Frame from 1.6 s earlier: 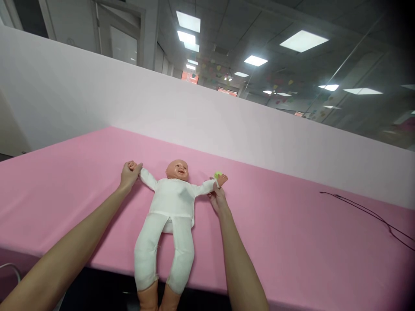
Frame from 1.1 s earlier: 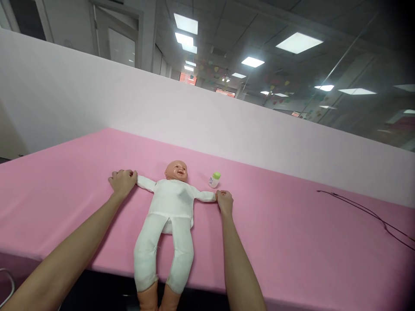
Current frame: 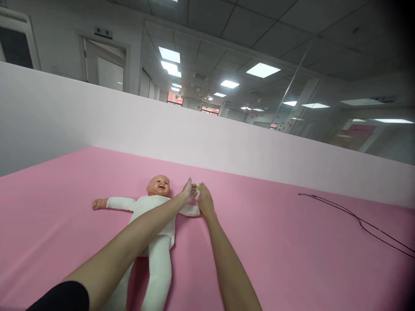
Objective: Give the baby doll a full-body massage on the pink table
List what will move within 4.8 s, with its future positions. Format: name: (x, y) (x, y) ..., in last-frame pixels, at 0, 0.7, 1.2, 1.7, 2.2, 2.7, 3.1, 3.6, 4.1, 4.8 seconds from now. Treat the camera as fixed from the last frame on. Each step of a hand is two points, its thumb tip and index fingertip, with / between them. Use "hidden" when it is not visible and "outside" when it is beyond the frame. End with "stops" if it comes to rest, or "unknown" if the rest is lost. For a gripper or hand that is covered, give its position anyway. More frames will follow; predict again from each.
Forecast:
baby doll in white outfit: (152, 213) (152, 213) (152, 213) (152, 213) (153, 220) (151, 220) stops
left hand: (192, 176)/(198, 181) (158, 193)/(178, 197) (134, 218)/(163, 201) (148, 200)/(160, 193) (156, 208)/(151, 196) (160, 208)/(156, 197) (150, 211)/(144, 200) (157, 204)/(151, 194) (157, 210)/(155, 199) (154, 219)/(156, 205)
right hand: (201, 192)/(198, 182) (148, 209)/(162, 186) (118, 246)/(143, 201) (144, 223)/(149, 203) (160, 210)/(168, 199) (154, 210)/(160, 197) (156, 219)/(168, 207) (159, 206)/(168, 197) (152, 214)/(156, 201) (150, 222)/(156, 206)

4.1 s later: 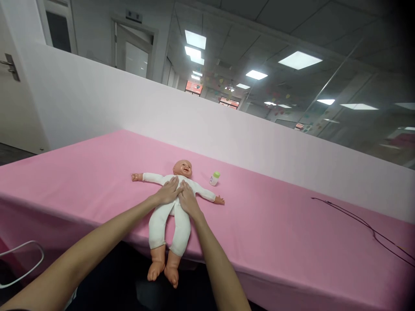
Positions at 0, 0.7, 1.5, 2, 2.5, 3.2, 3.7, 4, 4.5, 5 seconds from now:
left hand: (182, 188)/(179, 180) (180, 194)/(181, 185) (152, 292)/(160, 269) (145, 230)/(152, 223) (161, 195)/(163, 195) (166, 194)/(167, 193) (134, 249)/(139, 240) (152, 213)/(155, 208) (151, 216)/(154, 212) (163, 195)/(165, 195)
right hand: (179, 190)/(181, 181) (178, 195)/(181, 185) (220, 194)/(223, 202) (219, 181)/(218, 184) (200, 175)/(202, 181) (190, 182)/(193, 187) (212, 182)/(215, 186) (207, 174)/(207, 177) (209, 176)/(211, 179) (197, 177)/(198, 181)

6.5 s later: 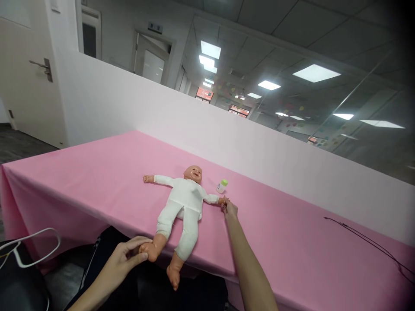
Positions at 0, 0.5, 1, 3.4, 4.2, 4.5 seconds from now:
left hand: (151, 251)/(156, 245) (179, 197)/(180, 196) (159, 242)/(162, 236) (172, 168)/(169, 167) unknown
right hand: (223, 193)/(226, 198) (204, 185)/(206, 192) (223, 185)/(223, 191) (217, 229)/(214, 218) (201, 273)/(200, 254) (199, 203)/(197, 197)

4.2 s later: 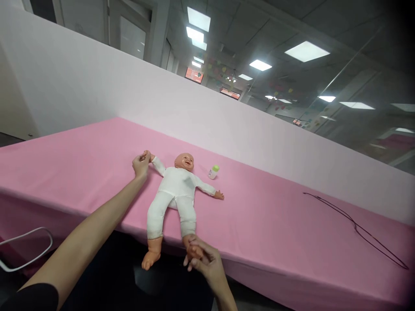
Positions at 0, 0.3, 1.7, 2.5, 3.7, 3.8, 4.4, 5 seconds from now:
right hand: (194, 259)/(193, 241) (190, 192)/(188, 186) (183, 265)/(182, 248) (181, 261)/(180, 245) (186, 195)/(187, 190) (187, 195)/(187, 190) (188, 229)/(187, 216) (179, 271)/(180, 250)

